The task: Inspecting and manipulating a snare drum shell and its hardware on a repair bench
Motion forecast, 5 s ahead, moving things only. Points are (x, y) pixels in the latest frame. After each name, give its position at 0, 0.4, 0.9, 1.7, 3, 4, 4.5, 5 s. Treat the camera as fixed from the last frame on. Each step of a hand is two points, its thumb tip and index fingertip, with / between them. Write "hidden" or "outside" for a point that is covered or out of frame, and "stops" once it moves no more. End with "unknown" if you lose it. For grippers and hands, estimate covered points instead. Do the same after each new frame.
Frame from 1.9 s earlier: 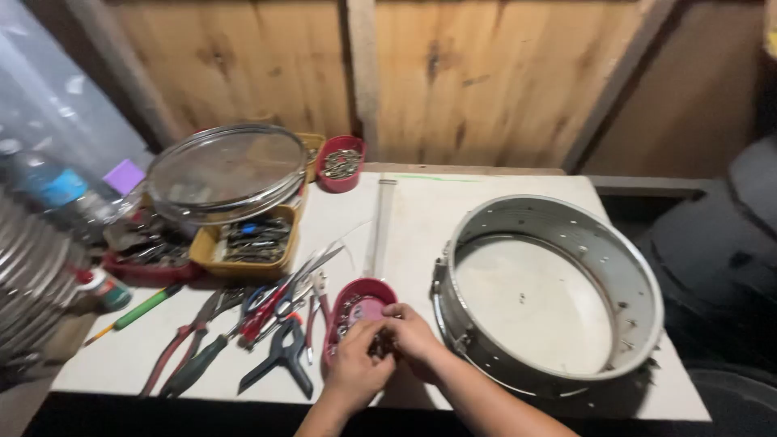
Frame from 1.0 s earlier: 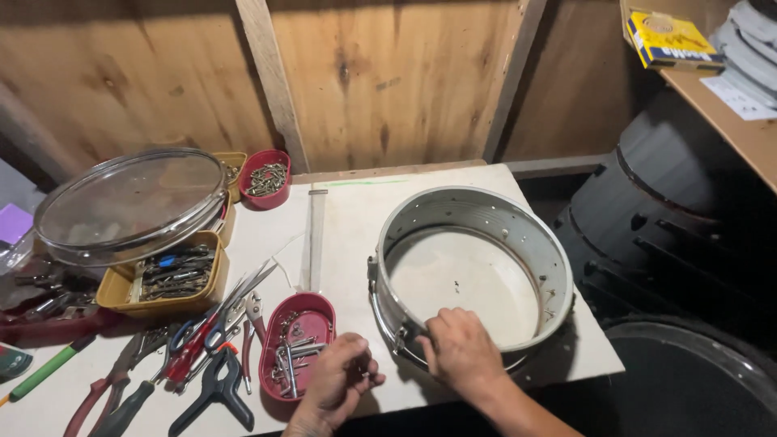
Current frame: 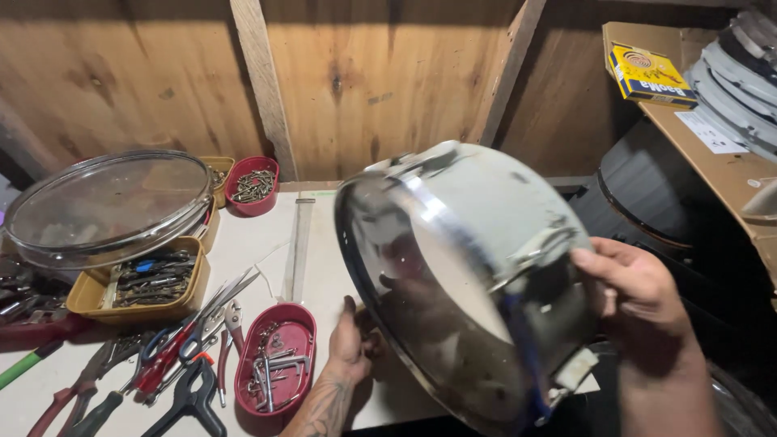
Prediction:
left hand: (347, 296)/(370, 307) (359, 292)/(361, 303) (357, 278)/(353, 288) (365, 248)/(363, 260) (364, 307)/(362, 303) (275, 287)/(279, 285) (328, 274)/(329, 270) (351, 258)/(359, 259)
right hand: (579, 255)/(565, 259) (611, 290)/(580, 285) (578, 310)/(559, 313) (556, 330)/(549, 341) (534, 338)/(536, 326) (467, 386)/(470, 373) (438, 422)/(438, 426) (477, 410)/(498, 424)

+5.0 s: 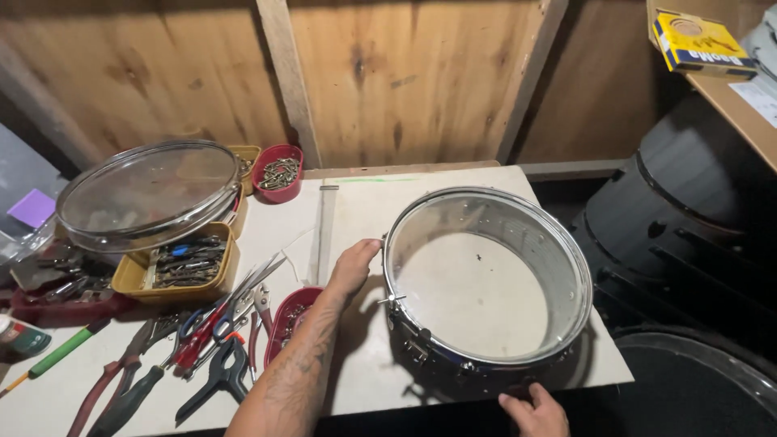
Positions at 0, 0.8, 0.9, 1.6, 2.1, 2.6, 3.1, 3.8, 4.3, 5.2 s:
snare drum with clear head: (486, 282) (485, 261) (485, 261) (485, 260) (485, 260) (485, 260) (486, 261) (488, 261) (488, 259) (487, 272)
T-shaped metal drum key: (392, 299) (392, 299) (545, 322) (543, 320) (542, 318) (545, 320) (547, 320) (548, 319) (548, 319) (592, 317)
left hand: (376, 242)/(383, 244) (381, 317)/(377, 301) (390, 312)/(376, 283) (385, 292)/(386, 288) (389, 292)/(389, 287) (452, 354)/(429, 344) (443, 358)/(432, 345) (448, 356)/(432, 347) (390, 290)/(377, 260) (408, 337)/(407, 321)
right hand: (503, 396)/(525, 411) (569, 326)/(565, 301) (560, 347)/(540, 314) (558, 346)/(539, 327) (564, 347)/(540, 327) (560, 350)/(539, 326) (567, 350)/(542, 328) (567, 349)/(543, 328) (563, 347)/(545, 326) (616, 333)/(584, 306)

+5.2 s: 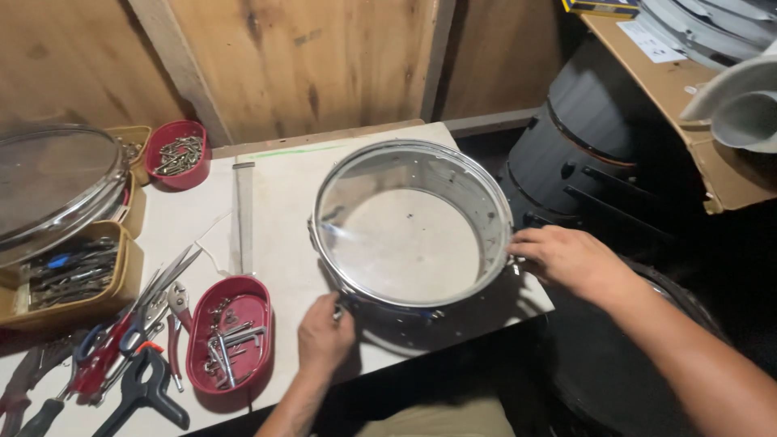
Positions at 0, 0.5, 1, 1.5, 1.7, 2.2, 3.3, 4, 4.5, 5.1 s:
snare drum with clear head: (412, 232) (399, 217) (397, 216) (397, 215) (396, 214) (386, 217) (391, 215) (396, 218) (398, 221) (404, 221)
T-shaped metal drum key: (515, 260) (443, 278) (428, 276) (427, 275) (426, 275) hidden (459, 262) (466, 264) (470, 266) (468, 276)
left hand: (343, 310)/(341, 295) (307, 259)/(303, 251) (301, 275)/(298, 263) (309, 280)/(304, 266) (318, 298)/(313, 283) (344, 305)/(330, 309) (327, 293)/(308, 269) (306, 268)/(307, 255) (310, 278)/(308, 263) (326, 285)/(323, 270)
right hand: (536, 271)/(507, 251) (446, 279)/(461, 272) (430, 269)/(438, 270) (419, 266)/(439, 273) (442, 284)/(430, 274) (416, 255)/(449, 272) (485, 276)/(459, 266) (448, 263)/(477, 278) (480, 272)/(465, 269) (474, 290)/(462, 279)

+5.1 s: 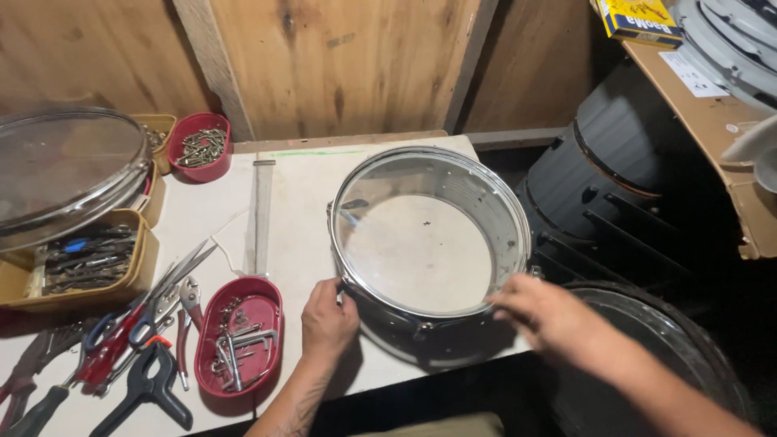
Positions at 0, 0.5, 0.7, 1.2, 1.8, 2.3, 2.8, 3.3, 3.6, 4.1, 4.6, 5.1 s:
snare drum with clear head: (430, 240) (448, 238) (448, 239) (449, 239) (450, 239) (450, 239) (450, 241) (456, 242) (443, 247) (435, 248) stops
T-shaped metal drum key: (492, 303) (487, 307) (485, 309) (481, 313) (474, 321) (478, 319) (480, 320) (482, 322) (434, 325) (434, 328) stops
left hand: (342, 296)/(341, 280) (374, 311)/(373, 298) (375, 310)/(374, 298) (376, 310)/(375, 299) (376, 311)/(375, 299) (376, 310)/(375, 298) (377, 311)/(376, 299) (410, 342)/(408, 331) (425, 357)/(404, 356) (416, 356)/(405, 354) (355, 314)/(331, 293) (346, 300)/(344, 287)
right hand: (498, 319)/(485, 305) (509, 334)/(471, 315) (507, 333)/(472, 318) (484, 314)/(476, 296) (495, 313)/(473, 314) (487, 310)/(485, 303) (468, 307)/(493, 323) (488, 316)/(472, 310) (446, 327)/(437, 317) (420, 321)/(446, 329) (440, 331)/(431, 322) (449, 322)/(428, 318)

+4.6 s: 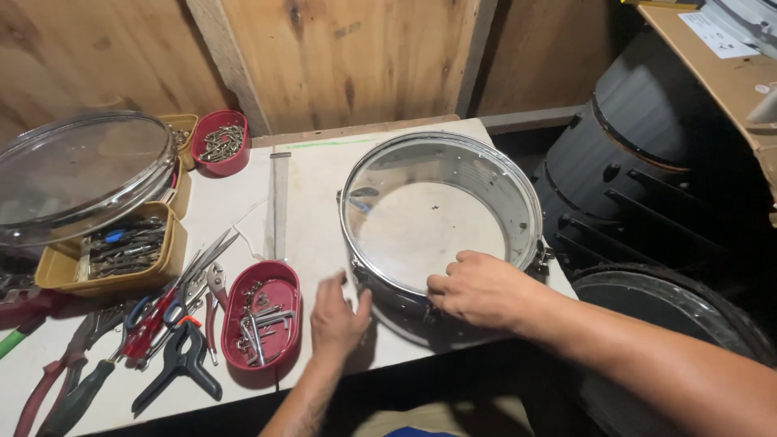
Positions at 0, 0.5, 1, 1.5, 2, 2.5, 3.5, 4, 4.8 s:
snare drum with clear head: (439, 226) (440, 226) (440, 226) (440, 224) (439, 225) (440, 226) (459, 217) stops
T-shaped metal drum key: (438, 302) (436, 305) (435, 304) (434, 303) (437, 302) (475, 286) (542, 257) (504, 263) (491, 272)
left hand: (366, 292)/(343, 273) (358, 279)/(356, 267) (358, 279)/(356, 269) (359, 278)/(355, 270) (359, 279)/(357, 271) (358, 278)/(357, 270) (446, 322)/(425, 323) (448, 317)/(431, 321) (451, 317)/(435, 326)
right hand: (446, 305)/(438, 297) (452, 294)/(432, 290) (425, 289)/(450, 305) (448, 295)/(442, 296) (455, 290)/(439, 287) (426, 296)/(455, 308) (542, 258)/(542, 251) (501, 264)/(502, 260) (491, 273)/(489, 268)

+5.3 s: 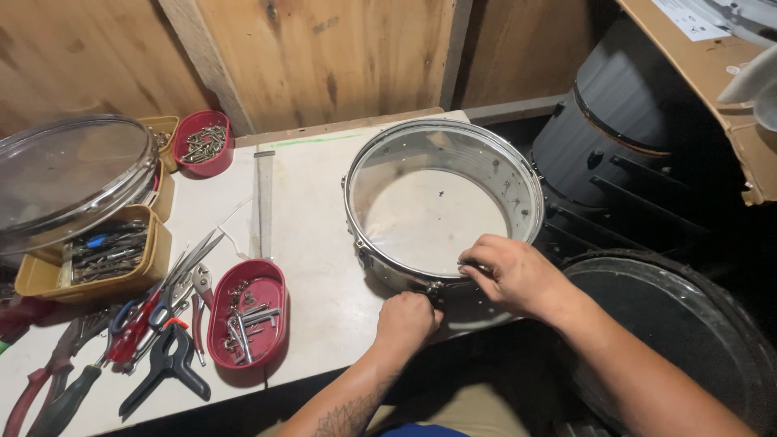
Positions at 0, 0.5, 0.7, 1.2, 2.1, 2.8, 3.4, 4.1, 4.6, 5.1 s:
T-shaped metal drum key: (463, 266) hidden hidden hidden (463, 274) (448, 282) (434, 289) (443, 279) stops
left hand: (434, 309)/(419, 315) (435, 311)/(419, 317) (435, 312)/(419, 315) (435, 313)/(418, 314) (431, 311)/(419, 307) (433, 312)/(421, 303) (371, 276)/(366, 272) (424, 311)/(404, 304) (428, 316)/(408, 311) (396, 294)/(377, 289)
right hand: (464, 268)/(463, 263) (461, 304)/(443, 286) (471, 310)/(442, 287) (477, 311)/(445, 287) (476, 278)/(454, 260) (443, 309)/(428, 284) (448, 294)/(433, 286) (442, 289)/(441, 272) (451, 292)/(439, 278) (479, 293)/(434, 276)

